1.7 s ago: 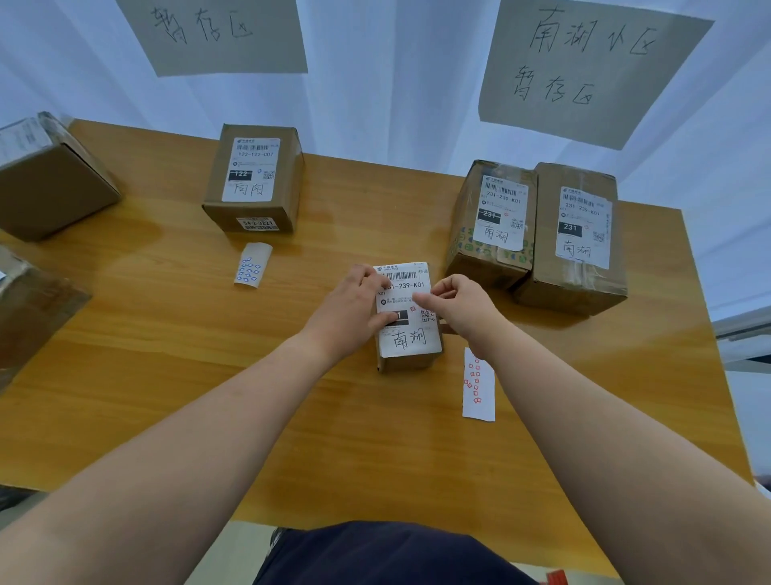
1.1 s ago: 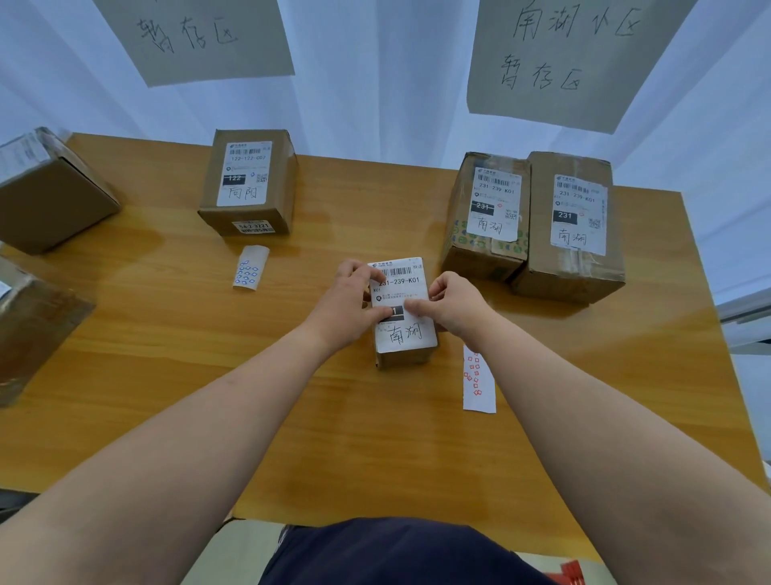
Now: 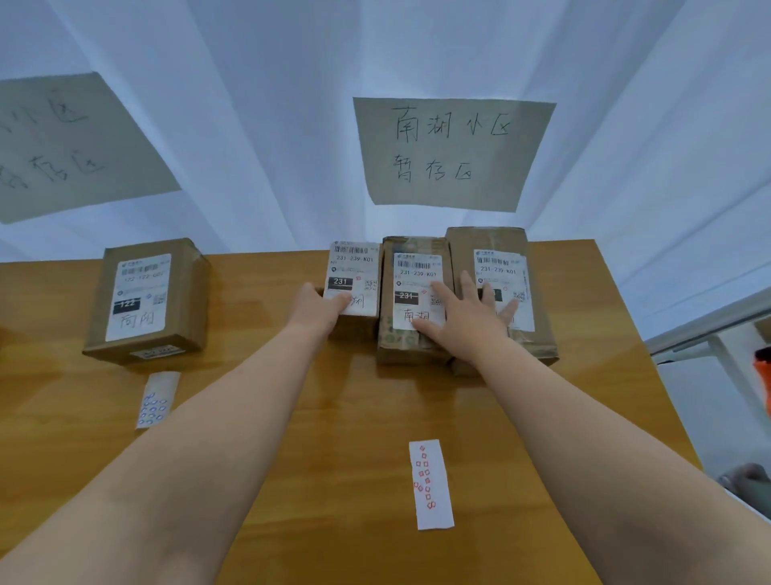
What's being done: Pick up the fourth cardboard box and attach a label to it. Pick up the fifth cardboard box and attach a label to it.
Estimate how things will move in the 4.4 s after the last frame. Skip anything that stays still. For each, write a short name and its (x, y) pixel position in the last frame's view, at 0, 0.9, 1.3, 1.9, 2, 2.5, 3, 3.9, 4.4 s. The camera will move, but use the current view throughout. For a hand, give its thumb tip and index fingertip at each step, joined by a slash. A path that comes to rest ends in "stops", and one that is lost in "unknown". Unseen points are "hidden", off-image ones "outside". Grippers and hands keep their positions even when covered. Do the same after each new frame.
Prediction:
small cardboard box labeled 231: (353, 287) (377, 282) stops
left hand: (349, 293)/(332, 293) (220, 353)/(210, 336) outside outside outside outside outside outside outside
right hand: (415, 318)/(433, 278) (324, 334)/(328, 325) (60, 397)/(72, 407) outside outside outside outside outside outside

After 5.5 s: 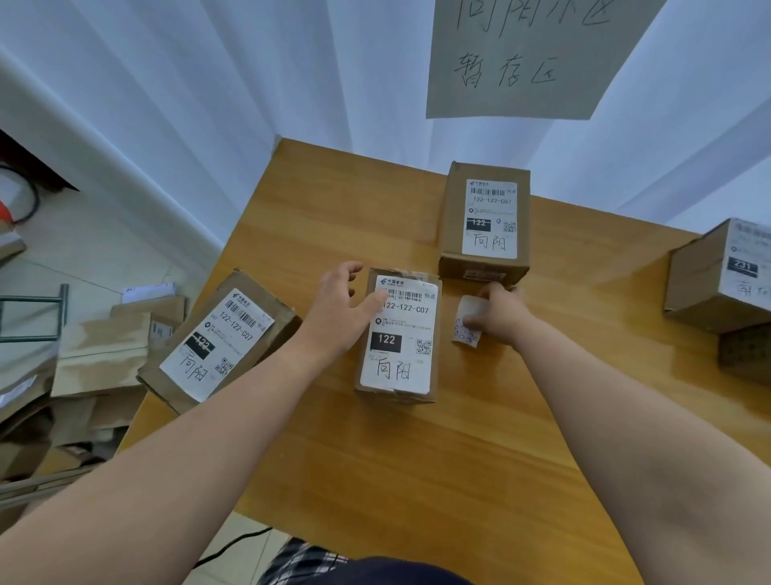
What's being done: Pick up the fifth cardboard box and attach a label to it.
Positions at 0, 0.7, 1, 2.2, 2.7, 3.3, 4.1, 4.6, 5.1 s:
sheet of blue stickers: (470, 321) (412, 308) (342, 304) (359, 292) (370, 301) (370, 299) (341, 286) stops
left hand: (384, 286)/(361, 260) (377, 286)/(384, 299) (322, 296)/(325, 304) (333, 301)/(346, 296) (352, 299)/(364, 299) (363, 314)/(372, 323) (318, 276)/(326, 278) stops
right hand: (463, 319)/(483, 295) (433, 299)/(421, 305) (342, 300)/(338, 315) (344, 291)/(354, 276) (358, 299)/(365, 281) (370, 316)/(378, 313) (418, 332)/(413, 334) (412, 326)/(411, 323) (403, 323)/(406, 322)

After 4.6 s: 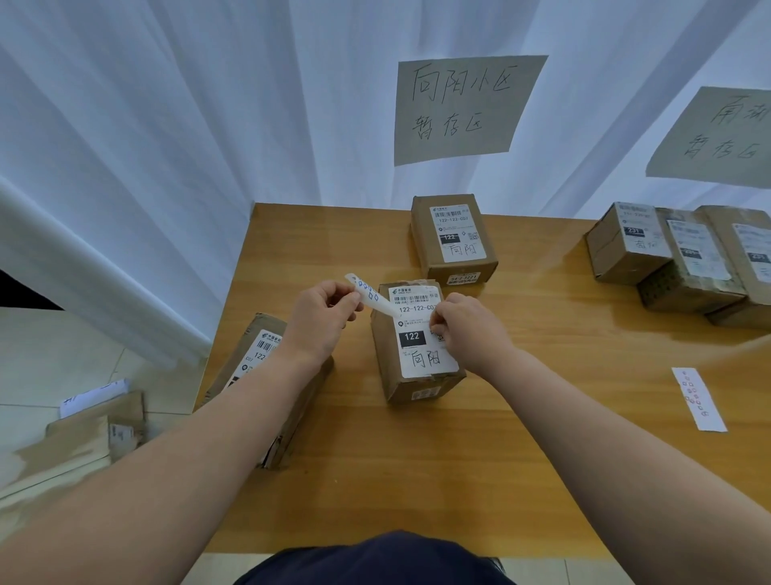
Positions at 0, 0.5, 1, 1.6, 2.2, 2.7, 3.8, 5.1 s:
tall narrow cardboard box labeled 122: (417, 341) (417, 341) (417, 341) (411, 339) (453, 356) (454, 355) (400, 246) (422, 228)
large worn cardboard box labeled 122: (260, 373) (260, 373) (260, 373) (260, 373) (260, 373) (260, 373) (260, 373) (266, 390)
sheet of blue stickers: (371, 294) (369, 297) (400, 305) (362, 334) (386, 425) stops
left hand: (356, 290)/(363, 291) (355, 293)/(361, 294) (371, 301)/(379, 300) (332, 331)/(340, 330) (374, 411)/(367, 407) (440, 362)/(421, 340) (398, 253)/(372, 244) (301, 360)/(264, 310)
right hand: (432, 320)/(429, 320) (423, 321)/(425, 319) (430, 323)/(435, 321) (402, 337)/(439, 316) (433, 376)/(499, 334) (470, 346)/(479, 351) (428, 252)/(429, 244) (382, 362)/(380, 357)

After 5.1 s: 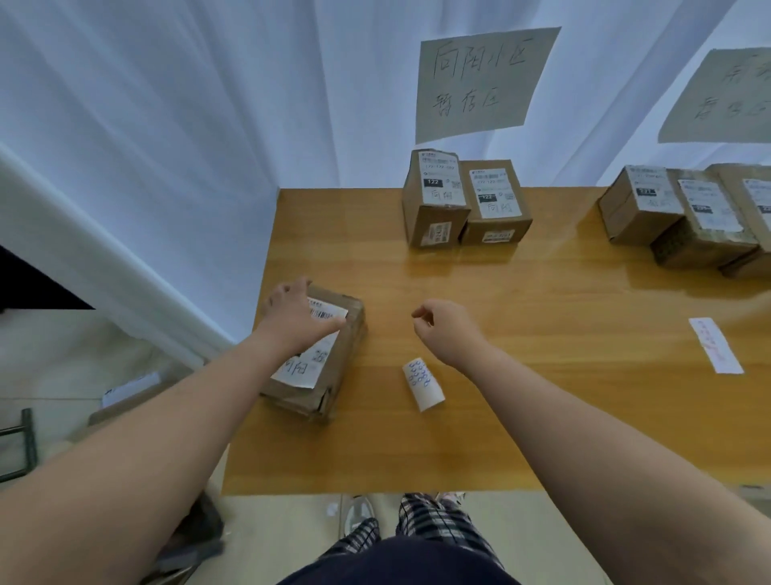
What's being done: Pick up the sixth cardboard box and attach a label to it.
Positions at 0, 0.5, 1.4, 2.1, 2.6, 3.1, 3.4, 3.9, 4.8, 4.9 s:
large worn cardboard box labeled 122: (311, 351) (328, 348) (414, 256) (480, 305) (495, 312) stops
sheet of blue stickers: (423, 384) (423, 384) (423, 384) (423, 384) (423, 384) (423, 382) (427, 381) (429, 329) (537, 270) (541, 269)
left hand: (344, 317)/(306, 276) (311, 369)/(290, 361) (397, 297)/(364, 280) (455, 303)/(445, 306) (443, 311)/(433, 315) (426, 380)/(392, 345) (432, 385)/(404, 358) (421, 322)/(419, 326) (523, 265)/(519, 266) (531, 265)/(527, 265)
right hand: (419, 315)/(414, 313) (332, 369)/(352, 371) (424, 315)/(456, 281) (504, 316)/(525, 303) (518, 319)/(538, 297) (523, 319)/(530, 306) (519, 319)/(530, 302) (518, 320)/(541, 284) (540, 264)/(541, 239) (545, 261)/(546, 234)

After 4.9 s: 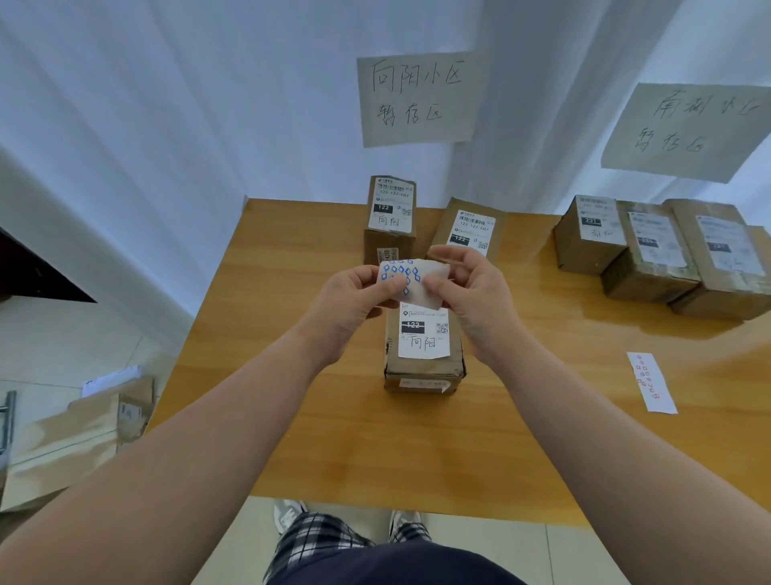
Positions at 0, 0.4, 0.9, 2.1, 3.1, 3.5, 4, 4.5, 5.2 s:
large worn cardboard box labeled 122: (424, 339) (424, 339) (424, 339) (424, 339) (424, 339) (424, 339) (424, 329) (434, 309) (318, 224)
sheet of blue stickers: (412, 283) (410, 272) (389, 259) (372, 281) (354, 382) stops
left hand: (406, 280)/(407, 280) (403, 280)/(406, 279) (392, 271)/(397, 273) (359, 281)/(366, 282) (368, 323)/(361, 319) (400, 322)/(387, 312) (397, 328)/(385, 326) (424, 313)/(406, 281) (300, 228)/(287, 224)
right hand: (426, 277)/(432, 252) (433, 264)/(445, 240) (405, 266)/(406, 261) (427, 283)/(424, 283) (431, 317)/(427, 318) (424, 316)/(427, 314) (439, 314)/(462, 288) (452, 308)/(454, 305) (457, 247)/(478, 232)

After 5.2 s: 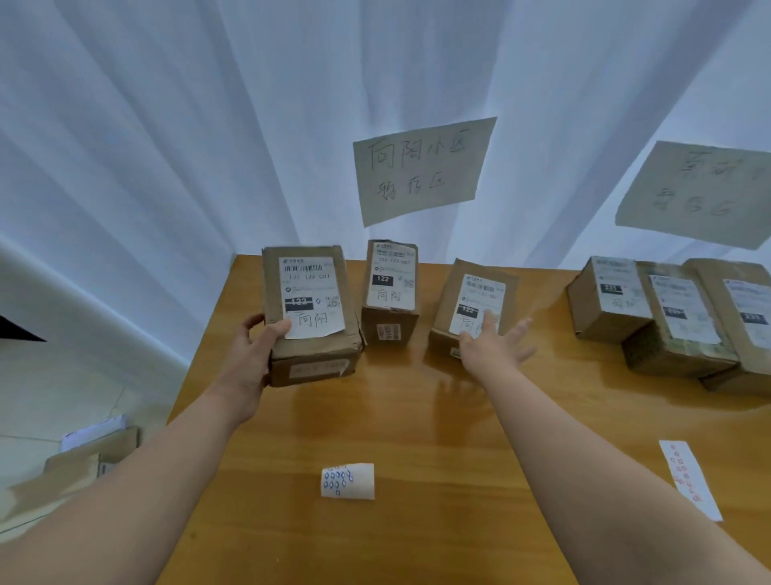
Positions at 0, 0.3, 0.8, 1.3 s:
large worn cardboard box labeled 122: (310, 314) (316, 310) (330, 287) (328, 296)
squat cardboard box labeled 122: (475, 309) (458, 297) (447, 287) (449, 301)
left hand: (289, 322)/(275, 312) (295, 318)/(287, 309) (310, 293)/(294, 287) (331, 461)/(296, 448)
right hand: (466, 328)/(489, 308) (451, 326)/(458, 309) (451, 318)/(454, 292) (475, 397)/(466, 364)

